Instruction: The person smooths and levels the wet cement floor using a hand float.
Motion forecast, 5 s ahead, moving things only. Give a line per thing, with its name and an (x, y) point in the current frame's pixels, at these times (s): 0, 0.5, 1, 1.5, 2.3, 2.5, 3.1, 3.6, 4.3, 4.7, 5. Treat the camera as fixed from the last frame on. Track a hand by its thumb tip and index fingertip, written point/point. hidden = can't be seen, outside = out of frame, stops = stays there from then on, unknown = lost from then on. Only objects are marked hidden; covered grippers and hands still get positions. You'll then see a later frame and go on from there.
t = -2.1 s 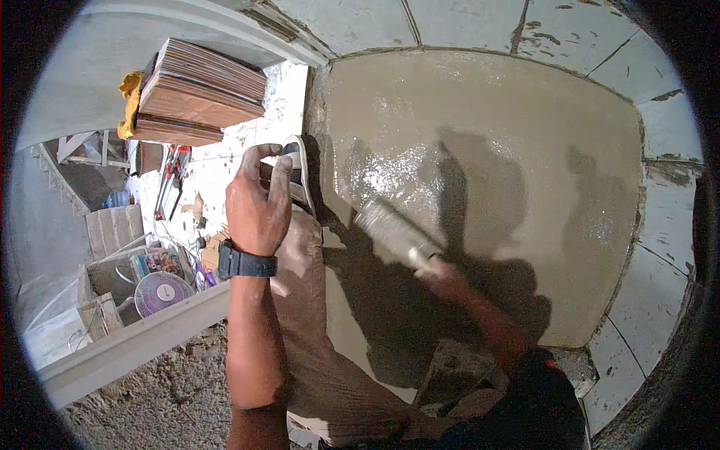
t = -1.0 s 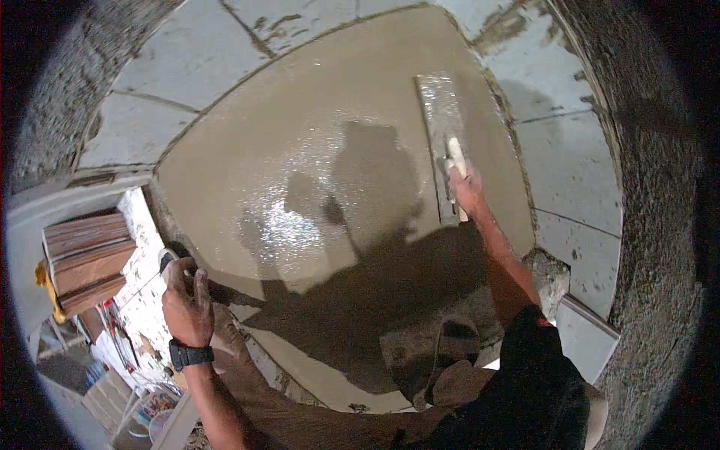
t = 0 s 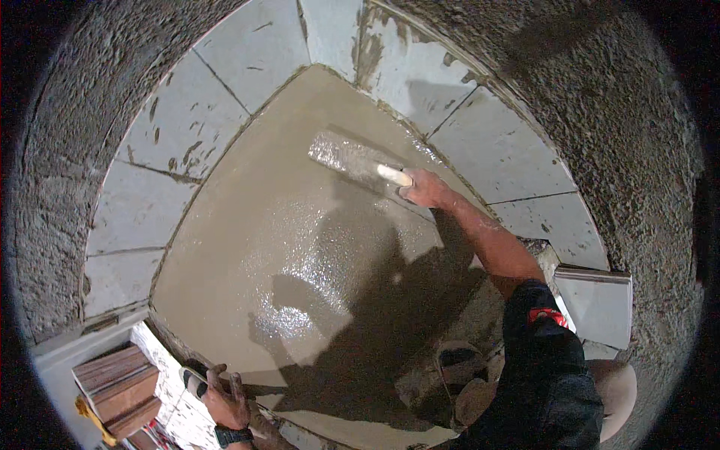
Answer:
steel hand float with cream handle: (376, 169) (433, 173) (385, 137) (379, 213) (429, 234) (404, 213) (340, 157) (369, 128) (357, 166) (327, 307) (306, 255)
left hand: (233, 381)/(223, 372) (253, 375)/(237, 365) (273, 379)/(259, 372) (253, 386)/(246, 374) (258, 390)/(241, 378) (258, 391)/(241, 380) (261, 394)/(245, 382) (264, 395)/(251, 386) (278, 393)/(264, 386) stops
right hand: (402, 195)/(404, 184) (446, 184)/(453, 182) (390, 140)/(402, 145) (372, 245)/(386, 233) (420, 244)/(429, 246) (393, 225)/(400, 222) (327, 167)/(340, 167) (379, 127)/(388, 121) (372, 171)/(380, 162) (336, 316)/(341, 310) (328, 266)/(322, 253)

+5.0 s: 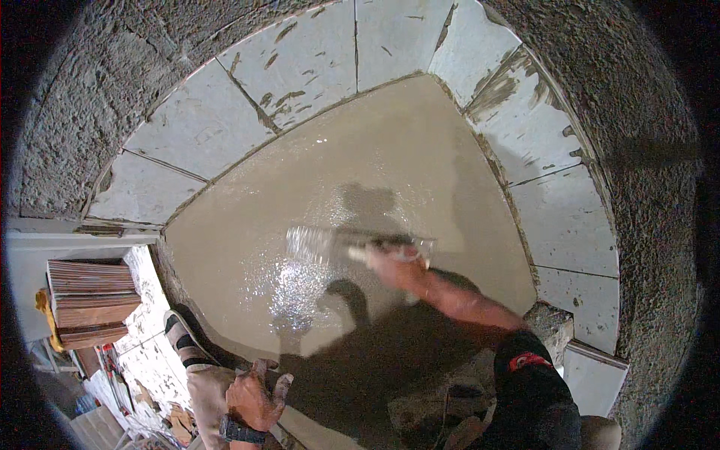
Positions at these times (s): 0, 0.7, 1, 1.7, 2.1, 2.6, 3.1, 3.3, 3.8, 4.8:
steel hand float with cream handle: (356, 249) (364, 212) (289, 269) (458, 164) (415, 306) (449, 204) (463, 152) (427, 160) (452, 133) (440, 124)
left hand: (286, 381)/(271, 369) (290, 381)/(273, 366) (291, 380)/(275, 367) (293, 384)/(280, 371) (293, 378)/(284, 363) (294, 383)/(287, 365) (294, 382)/(285, 368) (296, 384)/(287, 370) (291, 385)/(283, 374) (299, 399)/(289, 389)
right hand: (375, 267)/(371, 252) (381, 242)/(376, 223) (304, 290)/(307, 269) (465, 177)/(473, 166) (443, 327)/(429, 316) (466, 226)/(468, 208) (469, 164)/(473, 159) (442, 167)/(445, 163) (460, 143)/(465, 138) (453, 130)/(460, 128)

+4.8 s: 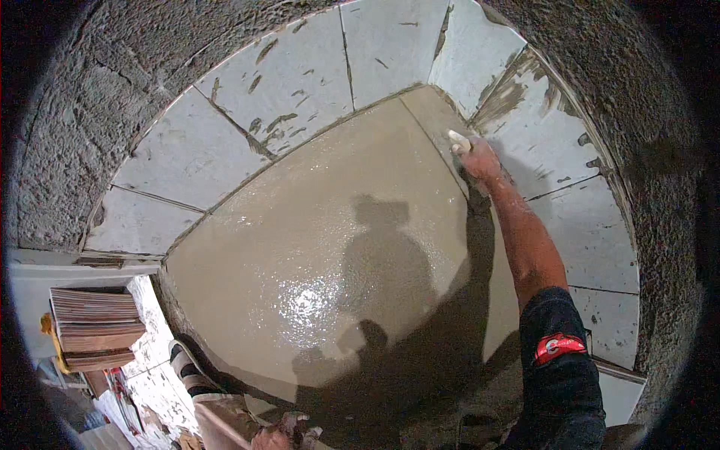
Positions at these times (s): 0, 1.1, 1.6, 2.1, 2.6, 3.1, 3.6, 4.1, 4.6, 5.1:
steel hand float with cream handle: (446, 139) (384, 182) (312, 283) (449, 218) (477, 229) (340, 361) (420, 365) (446, 375) (443, 364) (447, 255)
left hand: (305, 435)/(295, 425) outside/(273, 436) (299, 449)/(286, 430) (312, 435)/(295, 417) (313, 425)/(298, 415) (300, 424)/(285, 410) (235, 400)/(224, 389) (298, 421)/(289, 411) outside outside/(384, 449)
right hand: (460, 146)/(467, 143) (389, 189)/(400, 180) (312, 306)/(327, 296) (453, 239)/(465, 230) (490, 246)/(494, 237) (362, 379)/(359, 361) (456, 386)/(443, 364) (478, 380)/(470, 368) (470, 371)/(462, 355) (480, 271)/(475, 257)

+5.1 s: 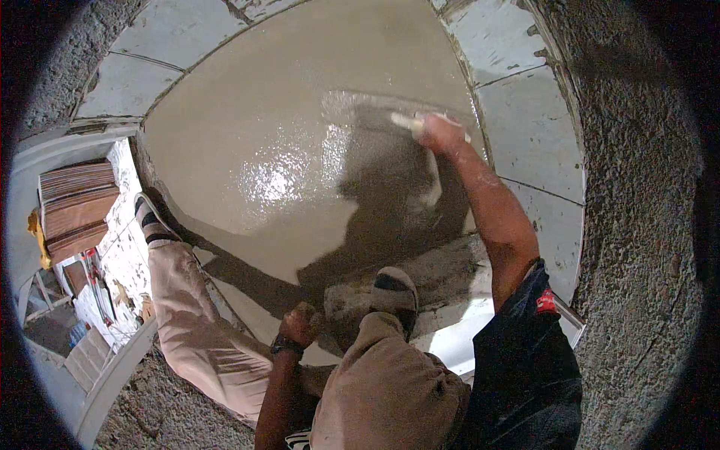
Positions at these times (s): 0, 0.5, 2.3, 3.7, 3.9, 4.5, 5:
steel hand float with cream handle: (391, 117) (416, 235) (421, 87) (316, 76) (303, 77) (438, 85) (432, 111)
left hand: (319, 320)/(309, 310) (328, 312)/(319, 303) (168, 325)/(146, 314) (195, 253)/(182, 228) (198, 250)/(184, 222) (217, 239)/(205, 217) (232, 232)/(219, 216)
right hand: (421, 139)/(420, 127) (440, 250)/(430, 232) (430, 112)/(436, 104) (312, 91)/(324, 95) (308, 102)/(321, 96) (437, 98)/(449, 101) (437, 128)/(444, 130)

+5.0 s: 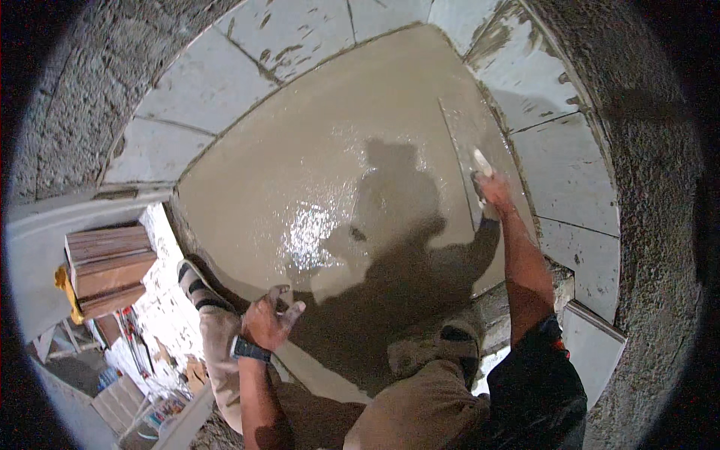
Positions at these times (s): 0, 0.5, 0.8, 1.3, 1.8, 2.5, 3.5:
steel hand float with cream handle: (470, 160) (347, 234) (370, 308) (423, 202) (448, 251) (458, 207) (412, 205)
left hand: (302, 307)/(284, 290) (285, 307)/(269, 293) (280, 307)/(262, 293) (276, 307)/(262, 291) (255, 340)/(242, 325) (249, 390)/(226, 382) (242, 389)/(224, 379)
right hand: (477, 177)/(483, 177) (370, 251)/(370, 240) (379, 315)/(373, 308) (443, 229)/(451, 213) (485, 258)/(480, 243) (482, 221)/(477, 202) (408, 209)/(412, 211)

